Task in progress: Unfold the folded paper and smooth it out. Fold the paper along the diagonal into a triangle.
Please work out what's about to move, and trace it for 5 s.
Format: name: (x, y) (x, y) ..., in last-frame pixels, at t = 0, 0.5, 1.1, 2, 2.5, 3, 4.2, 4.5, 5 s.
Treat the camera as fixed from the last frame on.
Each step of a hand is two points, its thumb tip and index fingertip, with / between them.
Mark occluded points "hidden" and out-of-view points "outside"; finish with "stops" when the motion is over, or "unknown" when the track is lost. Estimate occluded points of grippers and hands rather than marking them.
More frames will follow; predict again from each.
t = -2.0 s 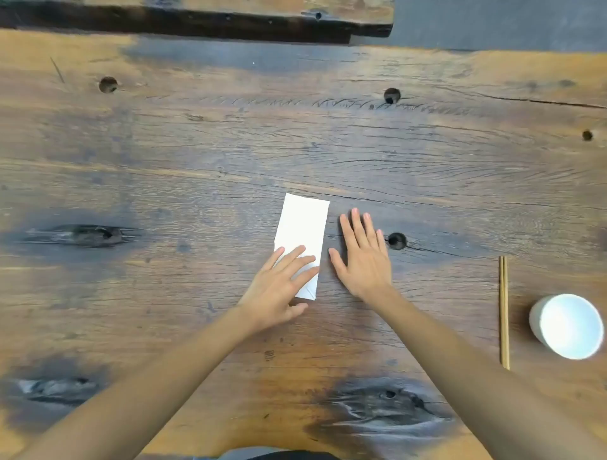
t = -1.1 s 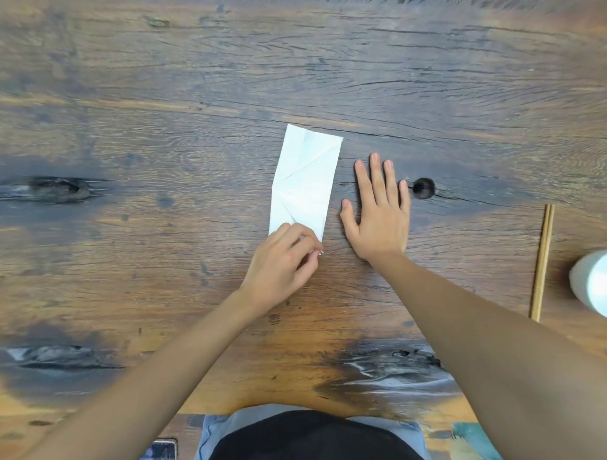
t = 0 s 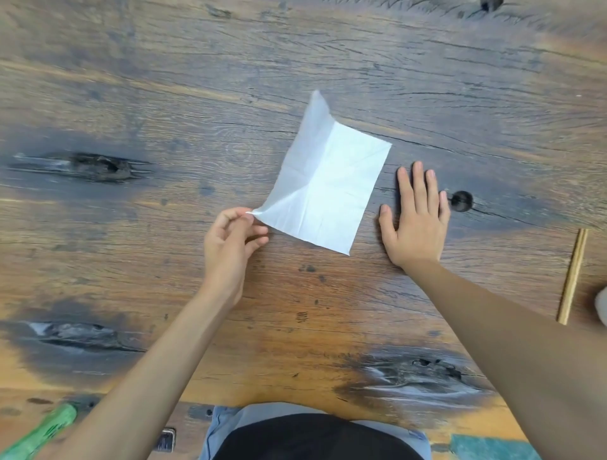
white square paper: (322, 182) (313, 180) (316, 179) (315, 180) (315, 180) (315, 180) (324, 187) (344, 199) (337, 202)
left hand: (250, 217)/(253, 214) (246, 238)/(258, 244) (319, 217)/(330, 155) (292, 232)/(292, 136) (276, 233)/(272, 127) (285, 153)/(260, 101) (308, 151)/(304, 144) (337, 196)/(336, 189) (350, 238)/(353, 232)
right hand: (391, 203)/(410, 168) (391, 204)/(410, 168) (390, 203)/(409, 167) (329, 226)/(349, 136) (340, 244)/(350, 144) (356, 238)/(375, 179) (359, 268)/(368, 234) (359, 268)/(369, 234) (385, 264)/(404, 235)

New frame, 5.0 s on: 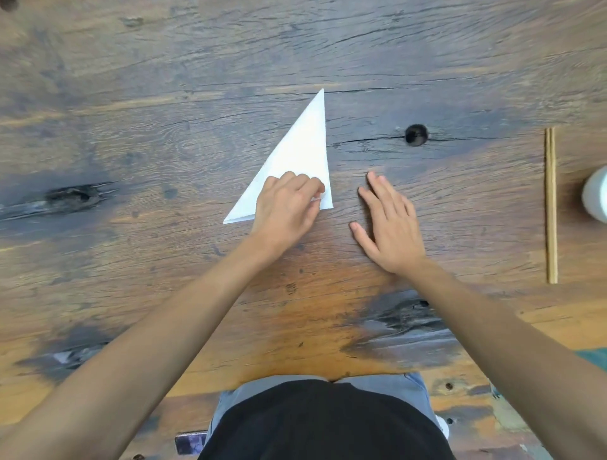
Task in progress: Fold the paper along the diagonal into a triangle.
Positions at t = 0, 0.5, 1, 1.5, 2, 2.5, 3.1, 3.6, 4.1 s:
left hand: (312, 199)/(315, 193) (319, 208)/(322, 200) (320, 208)/(321, 206) (321, 207)/(321, 206) (330, 200)/(338, 180) (313, 200)/(321, 162) (250, 231)/(270, 201) (262, 241)/(290, 208) (282, 248)/(316, 213)
right hand: (357, 218)/(368, 184) (356, 218)/(368, 185) (357, 219)/(358, 192) (357, 228)/(336, 202) stops

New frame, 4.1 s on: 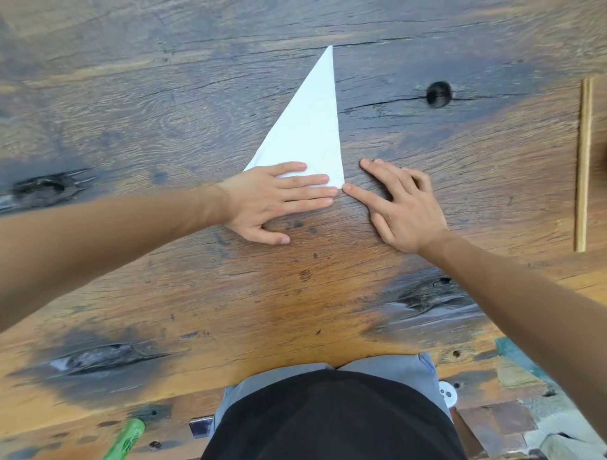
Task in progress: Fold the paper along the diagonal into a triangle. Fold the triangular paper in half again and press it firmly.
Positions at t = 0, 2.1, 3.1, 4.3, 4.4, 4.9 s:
white square paper: (302, 142) (302, 142) (302, 142) (288, 157) (289, 156) (265, 186)
left hand: (293, 234)/(329, 192) (281, 258)/(318, 219) (237, 260)/(253, 225) (243, 233)/(243, 203) (240, 232)/(236, 199) (240, 231)/(228, 208)
right hand: (373, 204)/(348, 178) (342, 88)/(322, 44) (316, 106)/(298, 58) (312, 97)/(297, 80) (310, 97)/(292, 71) (268, 189)/(259, 184)

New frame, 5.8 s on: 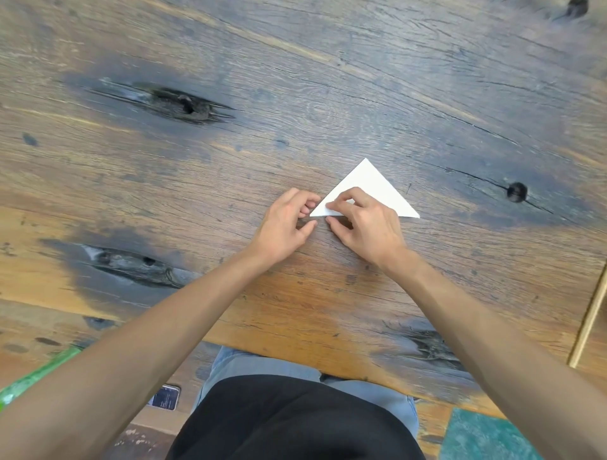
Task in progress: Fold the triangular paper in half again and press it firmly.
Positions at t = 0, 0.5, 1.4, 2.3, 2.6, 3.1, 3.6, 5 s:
white square paper: (366, 194) (363, 197) (363, 197) (363, 197) (363, 197) (363, 197) (363, 197) (384, 203)
left hand: (313, 223)/(318, 200) (322, 224)/(324, 211) (357, 197)/(362, 158) (352, 214)/(360, 175) (349, 217)/(359, 177) (346, 209)/(358, 175) (348, 214)/(356, 174) (363, 199)/(360, 198)
right hand: (331, 216)/(330, 205) (355, 202)/(356, 179) (379, 214)/(388, 181) (372, 209)/(374, 173) (372, 210)/(374, 173) (377, 206)/(374, 173) (372, 212)/(372, 174) (386, 191)/(387, 192)

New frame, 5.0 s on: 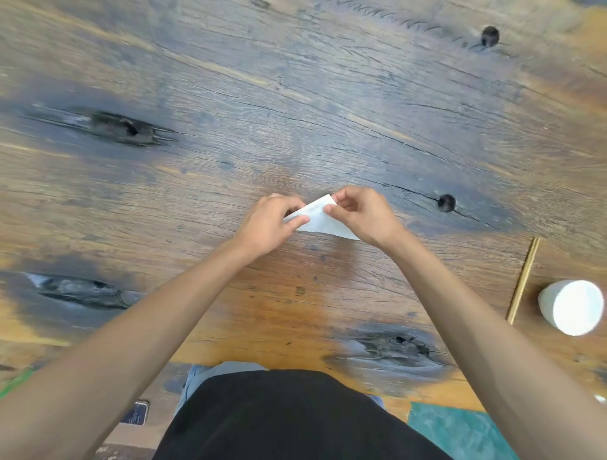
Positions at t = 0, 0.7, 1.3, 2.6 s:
white square paper: (325, 219) (405, 259) (485, 292) (485, 283)
left hand: (306, 216)/(304, 214) (366, 259)/(372, 258) (475, 259)/(467, 259) (477, 281)/(495, 257)
right hand: (326, 208)/(328, 208) (423, 258)/(419, 261) (495, 307)/(484, 306) (481, 299)/(503, 285)

